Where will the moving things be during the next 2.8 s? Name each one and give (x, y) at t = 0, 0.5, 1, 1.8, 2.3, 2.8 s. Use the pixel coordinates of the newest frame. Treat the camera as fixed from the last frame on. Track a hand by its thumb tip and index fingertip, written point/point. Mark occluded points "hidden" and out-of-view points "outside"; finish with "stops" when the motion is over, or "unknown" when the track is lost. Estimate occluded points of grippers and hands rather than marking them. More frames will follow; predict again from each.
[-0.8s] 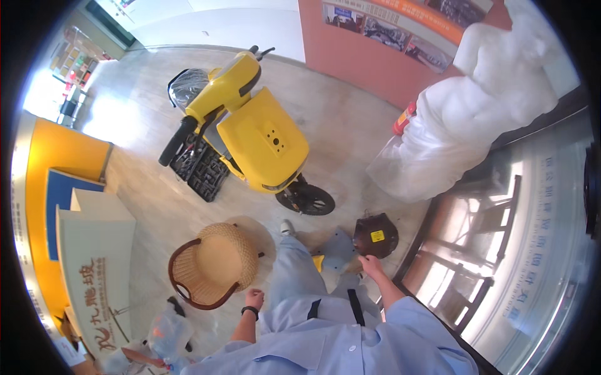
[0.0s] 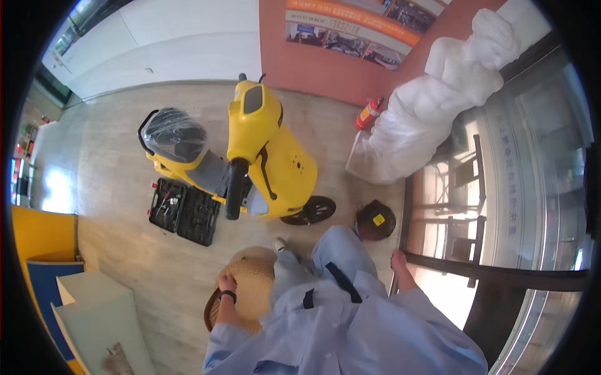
left hand: (231, 272)/(234, 279) (231, 293)/(235, 297) (214, 206)/(226, 206) (242, 158)/(254, 159) (231, 157)/(248, 164) (236, 198)/(236, 206)
right hand: (395, 252)/(393, 257) (351, 232)/(353, 236) (309, 222)/(309, 226) (272, 182)/(267, 186) (290, 205)/(291, 213) (314, 223)/(311, 228)

